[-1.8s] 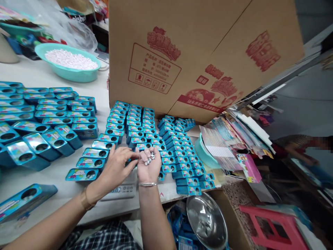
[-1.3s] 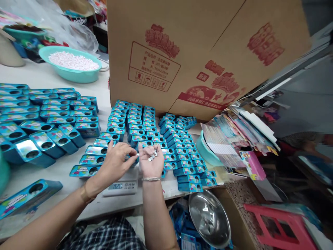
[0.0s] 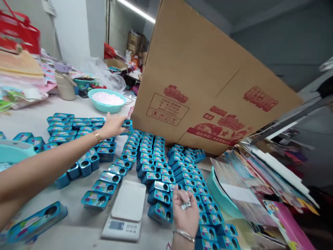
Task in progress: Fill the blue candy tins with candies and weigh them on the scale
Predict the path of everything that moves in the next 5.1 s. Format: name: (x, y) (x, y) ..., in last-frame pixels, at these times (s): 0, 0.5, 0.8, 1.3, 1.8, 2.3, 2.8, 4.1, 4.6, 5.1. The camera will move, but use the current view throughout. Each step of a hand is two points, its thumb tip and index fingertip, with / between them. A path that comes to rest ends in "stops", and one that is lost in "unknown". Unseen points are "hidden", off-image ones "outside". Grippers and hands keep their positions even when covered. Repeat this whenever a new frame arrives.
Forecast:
handful of small pale candies: (186, 205) (192, 204) (186, 200) (185, 201) (185, 200) (184, 202) (184, 203) (182, 202) (181, 200) (173, 208)
blue candy tin: (127, 126) (126, 132) (124, 134) stops
blue candy tin: hidden hidden hidden hidden hidden hidden hidden (112, 124) (109, 107) hidden
left hand: (128, 130)/(128, 123) (127, 132)/(127, 127) (116, 130)/(116, 126) (111, 135)/(113, 128) (112, 136)/(114, 128) (113, 133)/(114, 124) (113, 131)/(114, 123) (111, 133)/(116, 123) (96, 128)/(105, 98) unknown
right hand: (188, 191)/(192, 200) (194, 194)/(200, 200) (187, 188)/(193, 194) (187, 189)/(192, 195) (186, 188)/(190, 194) (185, 189)/(189, 197) (184, 190)/(189, 198) (184, 188)/(186, 196) (183, 186)/(187, 195) (176, 191)/(179, 200)

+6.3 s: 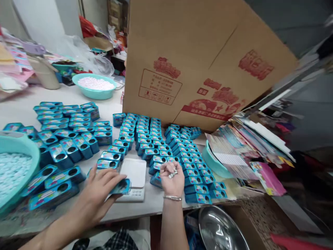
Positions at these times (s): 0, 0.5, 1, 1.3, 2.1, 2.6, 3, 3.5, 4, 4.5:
handful of small pale candies: (173, 173) (169, 168) (159, 160) (158, 159) (158, 163) (171, 165) (175, 166) (179, 168) (175, 166) (171, 162)
blue candy tin: (120, 187) (134, 168) (134, 168) (134, 168) (137, 167) (138, 167) (114, 110) (113, 110) (120, 112) (117, 112)
right hand: (174, 162)/(176, 167) (172, 159)/(171, 162) (163, 151)/(160, 154) (161, 149)/(159, 153) (162, 153)/(161, 157) (173, 156)/(175, 160) (176, 159)/(180, 161) (181, 160)/(184, 162) (176, 156)/(179, 160) (173, 154)/(176, 157)

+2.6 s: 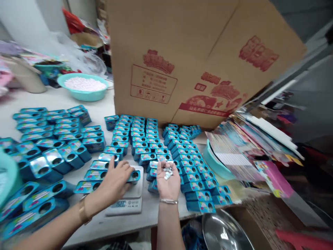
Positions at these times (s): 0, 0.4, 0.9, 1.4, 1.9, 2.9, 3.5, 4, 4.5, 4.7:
handful of small pale candies: (168, 173) (173, 174) (178, 175) (173, 174) (169, 170) (169, 175) (182, 175) (181, 176) (178, 177) (170, 176)
blue candy tin: (132, 176) (103, 115) (104, 114) (112, 116) (109, 117) stops
row of blue candy tins: (100, 166) (100, 166) (100, 166) (100, 166) (100, 166) (100, 160) (107, 156) (107, 156) (107, 156) (102, 165)
left hand: (128, 181)/(134, 172) (106, 119)/(102, 115) (107, 114)/(105, 112) (114, 117)/(112, 111) (104, 195)/(68, 187) (100, 168)/(75, 150) (129, 117)/(128, 113) (129, 121)/(127, 117) (102, 163)/(113, 143) (88, 194)/(108, 164)
right hand: (171, 162)/(172, 167) (174, 165)/(178, 168) (180, 166)/(183, 168) (174, 163)/(177, 167) (171, 160)/(174, 164) (170, 163)/(173, 168) (183, 166)/(184, 171) unknown

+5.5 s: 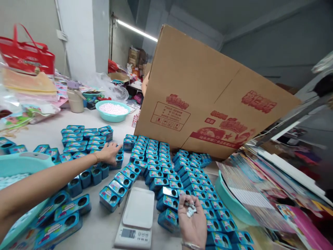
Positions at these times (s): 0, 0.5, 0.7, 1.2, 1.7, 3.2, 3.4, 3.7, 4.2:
handful of small pale candies: (191, 210) (190, 209) (187, 209) (185, 220) (178, 215) (174, 195) (175, 196) (169, 194) (170, 198)
blue candy tin: (116, 161) (116, 147) (112, 170) outside outside (148, 201) (148, 201) (148, 201) hidden
blue candy tin: (118, 153) (119, 140) (115, 161) (101, 237) outside (101, 229) stops
blue candy tin: (118, 148) (120, 133) (115, 153) (99, 220) stops
left hand: (115, 164)/(123, 146) (116, 150)/(123, 125) unknown
right hand: (192, 197)/(197, 202) (192, 196)/(196, 201) (188, 195)/(193, 201) (188, 204)/(191, 210) (181, 199)/(184, 206) (178, 184)/(175, 189) (179, 183)/(176, 188) (176, 183)/(174, 186) (175, 188)/(173, 191)

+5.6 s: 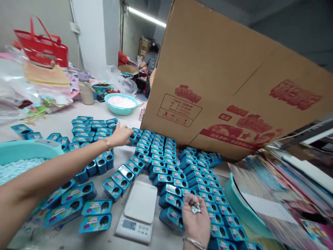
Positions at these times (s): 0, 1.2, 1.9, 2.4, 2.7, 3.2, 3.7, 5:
handful of small pale candies: (196, 208) (189, 212) (182, 200) (175, 194) (170, 193) (168, 192) (166, 195) (188, 198)
blue candy tin: (95, 224) (101, 246) (147, 194) stops
left hand: (131, 134)/(132, 135) (92, 243)/(109, 229) unknown
right hand: (198, 197)/(203, 204) (191, 197)/(195, 205) (187, 188)/(186, 192) (180, 183)/(178, 187) (176, 181)/(173, 184) (172, 180)/(170, 185) (170, 182)/(168, 188) (192, 190)/(192, 192)

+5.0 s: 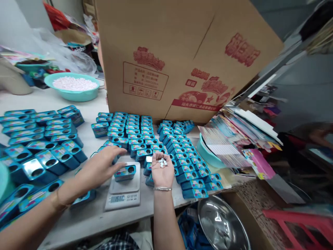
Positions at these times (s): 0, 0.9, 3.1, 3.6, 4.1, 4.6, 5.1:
handful of small pale candies: (163, 162) (170, 171) (151, 164) (149, 167) (147, 163) (146, 165) (161, 165)
blue candy tin: (125, 172) (94, 130) (97, 132) stops
blue candy tin: (83, 197) (83, 197) (83, 197) (128, 171) (137, 159) (134, 160) (126, 170)
left hand: (127, 165)/(128, 154) (93, 128)/(96, 125) (82, 190)/(79, 166) (120, 174)/(126, 167) (129, 163)/(140, 160) (133, 162)/(141, 159) (127, 174)/(127, 165)
right hand: (166, 155)/(166, 157) (173, 162)/(173, 162) (153, 153)/(152, 157) (153, 156)/(151, 159) (150, 155)/(149, 157) (152, 155)/(151, 157) (166, 158)/(166, 159)

